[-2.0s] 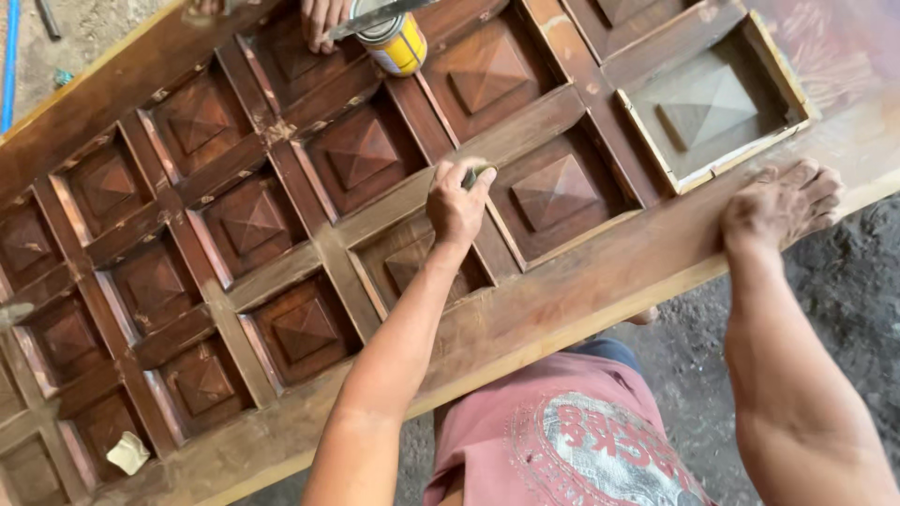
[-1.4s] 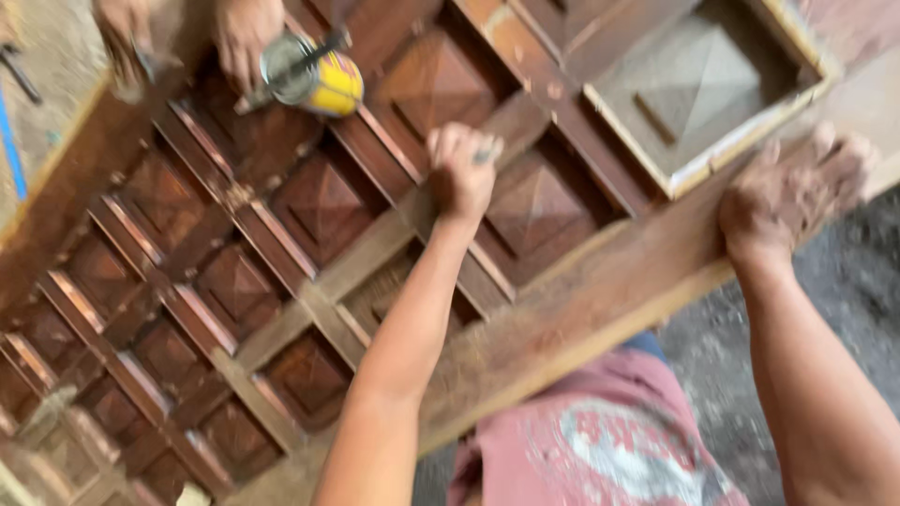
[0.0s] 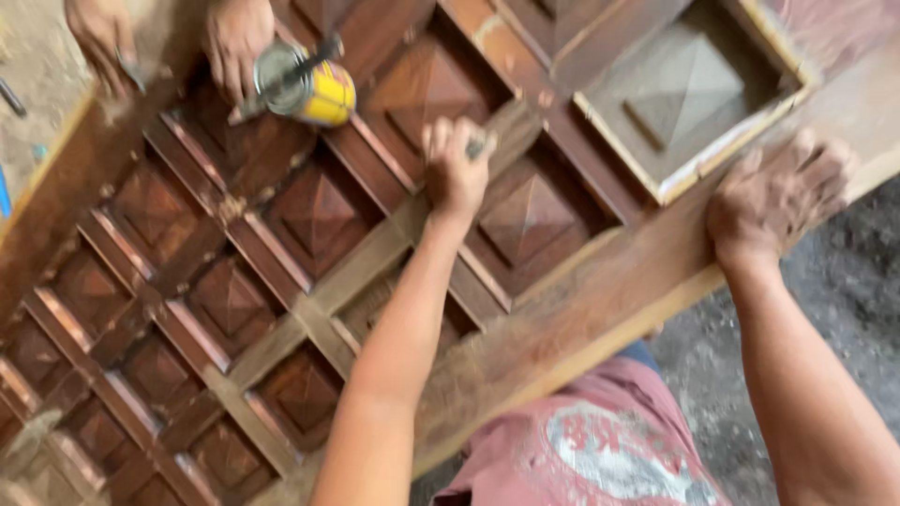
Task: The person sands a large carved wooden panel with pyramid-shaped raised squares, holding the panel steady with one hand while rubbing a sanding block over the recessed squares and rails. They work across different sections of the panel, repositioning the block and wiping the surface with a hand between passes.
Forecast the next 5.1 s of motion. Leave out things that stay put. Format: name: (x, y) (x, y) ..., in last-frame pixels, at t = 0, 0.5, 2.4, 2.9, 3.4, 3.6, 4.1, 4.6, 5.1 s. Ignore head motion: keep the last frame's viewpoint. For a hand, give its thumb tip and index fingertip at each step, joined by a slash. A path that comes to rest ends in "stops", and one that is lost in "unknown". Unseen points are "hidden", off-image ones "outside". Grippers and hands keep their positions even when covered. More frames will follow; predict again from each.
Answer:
folded yellow-gray sandpaper: (477, 146) (504, 128) (618, 250) (524, 127) (526, 115) (527, 112) (539, 194) (544, 268) (550, 346)
left hand: (511, 116)/(495, 123) (519, 115)/(503, 120) (638, 240)/(635, 216) (548, 123)/(539, 123) (535, 107)/(519, 111) (548, 114)/(532, 119) (538, 195)/(535, 192) (751, 350)/(768, 337) (534, 348)/(526, 341)

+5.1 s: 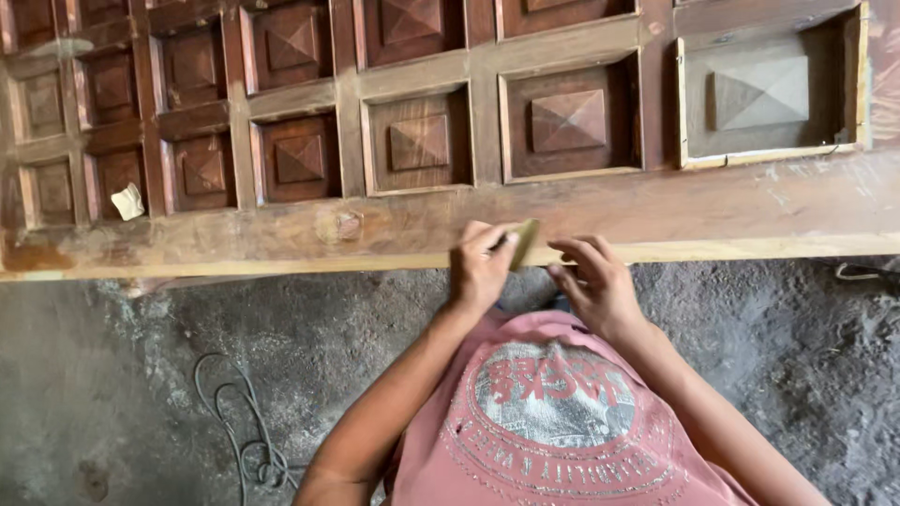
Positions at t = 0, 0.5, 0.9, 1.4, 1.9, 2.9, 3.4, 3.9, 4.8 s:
folded yellow-gray sandpaper: (522, 243) (526, 267) (535, 245) (554, 159) (565, 178) (551, 117) (551, 157) (587, 110) (547, 92)
left hand: (509, 236)/(507, 228) (516, 240)/(529, 211) (521, 201)/(524, 170) (516, 148)/(477, 110) (514, 153)/(481, 121) stops
right hand: (552, 270)/(556, 244) (535, 306)/(516, 236) (526, 254)/(524, 220) (546, 158)/(556, 142) (558, 168)/(568, 165) (553, 120)/(554, 105) (534, 139)/(538, 129) (606, 103)/(606, 104) (532, 96)/(546, 96)

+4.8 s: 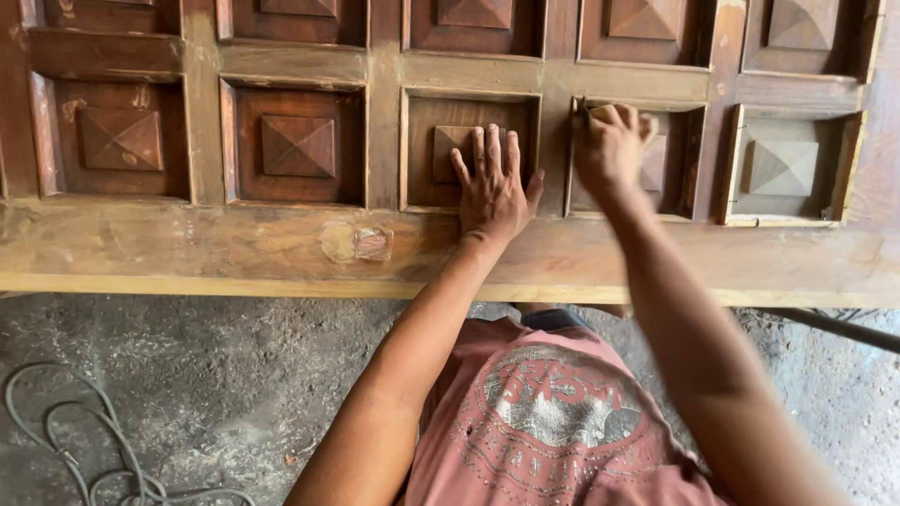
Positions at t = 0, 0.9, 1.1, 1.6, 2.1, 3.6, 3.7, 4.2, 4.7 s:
folded yellow-gray sandpaper: (591, 115) (595, 201) (586, 133) (585, 148) (649, 206) (672, 163) (642, 185) (590, 195) (592, 209)
right hand: (577, 116)/(586, 118) (579, 200)/(575, 186) (588, 142)/(586, 146) (585, 133)/(585, 115) (654, 202)/(631, 191) (628, 186)/(629, 189) (627, 194)/(617, 184) (602, 194)/(593, 188) (598, 223)/(585, 218)

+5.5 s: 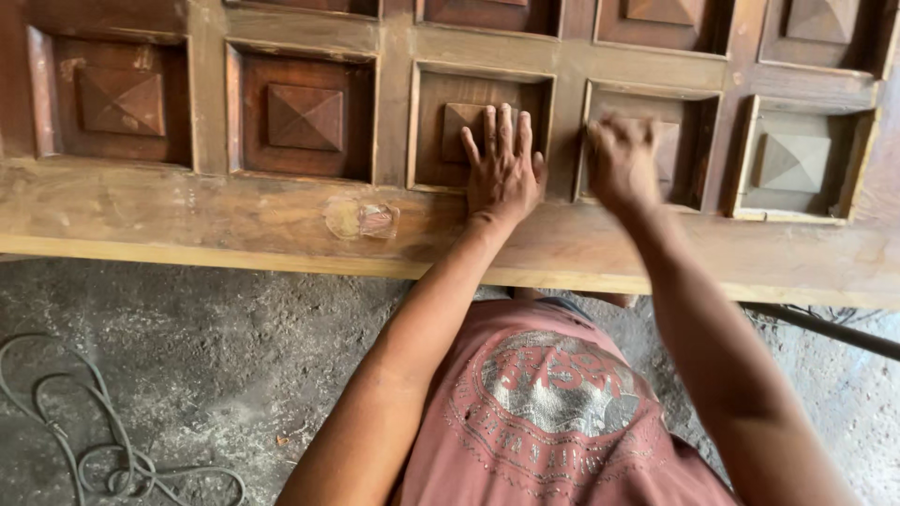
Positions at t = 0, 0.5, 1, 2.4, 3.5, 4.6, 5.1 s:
folded yellow-gray sandpaper: (592, 138) (588, 163) (592, 133) (669, 198) (633, 202) (684, 154) (687, 151)
left hand: (538, 154)/(520, 110) (539, 160)/(521, 114) (538, 159)/(520, 114) (537, 159)/(517, 117) (645, 200)/(641, 181) (683, 176)/(672, 150) (689, 156)/(681, 134)
right hand: (605, 163)/(592, 138) (589, 143)/(592, 115) (596, 142)/(604, 116) (667, 197)/(666, 184) (775, 202)/(788, 194) (742, 217)/(775, 190) (744, 216)/(775, 192)

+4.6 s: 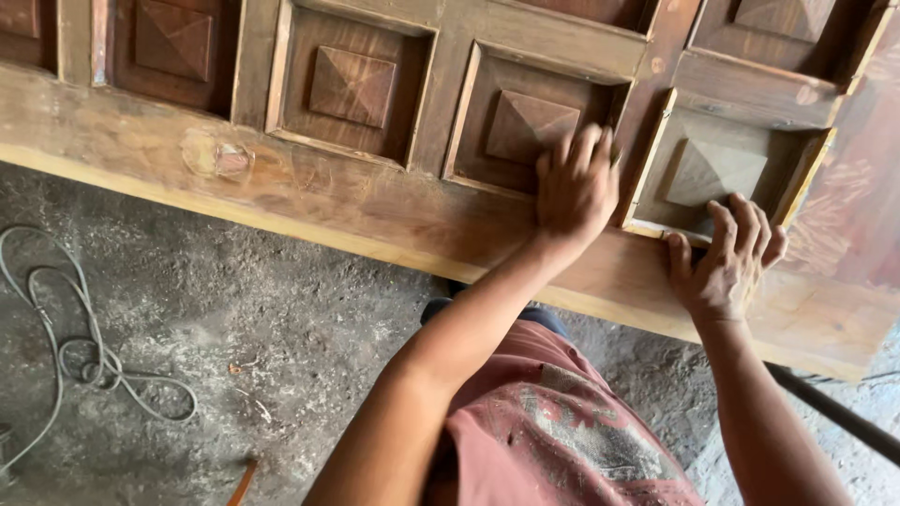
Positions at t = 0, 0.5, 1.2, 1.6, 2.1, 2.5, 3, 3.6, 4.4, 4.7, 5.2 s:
folded yellow-gray sandpaper: (613, 152) (615, 148) (616, 141) (620, 144) (632, 66) (615, 94) (625, 73) (608, 105) (628, 59) (614, 70) (618, 81)
left hand: (610, 177)/(601, 145) (616, 154)/(612, 127) (619, 143)/(616, 109) (614, 131)/(627, 98) (623, 92)/(631, 64) (616, 99)/(626, 66) (626, 95)/(640, 59) (626, 101)/(653, 71) (625, 88)/(647, 56) (633, 87)/(642, 67) (628, 92)/(640, 71)
right hand: (674, 236)/(715, 212) (677, 236)/(714, 214) (666, 236)/(711, 211) (663, 238)/(711, 207) (665, 234)/(711, 205) (661, 235)/(706, 206) (661, 234)/(705, 208) (654, 237)/(701, 208) (658, 233)/(699, 208) stops

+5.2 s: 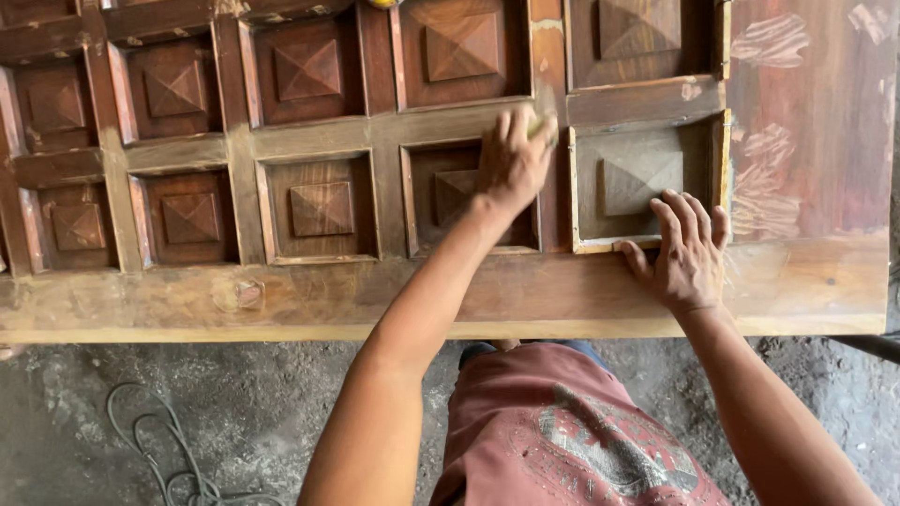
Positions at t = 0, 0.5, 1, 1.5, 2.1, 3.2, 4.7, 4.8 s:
folded yellow-gray sandpaper: (539, 128) (540, 118) (543, 143) (535, 114) (543, 190) (431, 357) (481, 305) (500, 298)
left hand: (550, 133)/(553, 115) (552, 137)/(554, 112) (546, 136)/(551, 112) (556, 131)/(559, 120) (553, 191)/(563, 168) (435, 361)/(424, 348) (481, 280)/(501, 297) (491, 270)/(503, 284)
right hand: (624, 240)/(659, 200) (625, 243)/(662, 199) (623, 243)/(662, 199) (623, 242)/(659, 199) (623, 239)/(660, 199) (639, 243)/(662, 223) (463, 317)/(468, 273) (486, 295)/(482, 279)

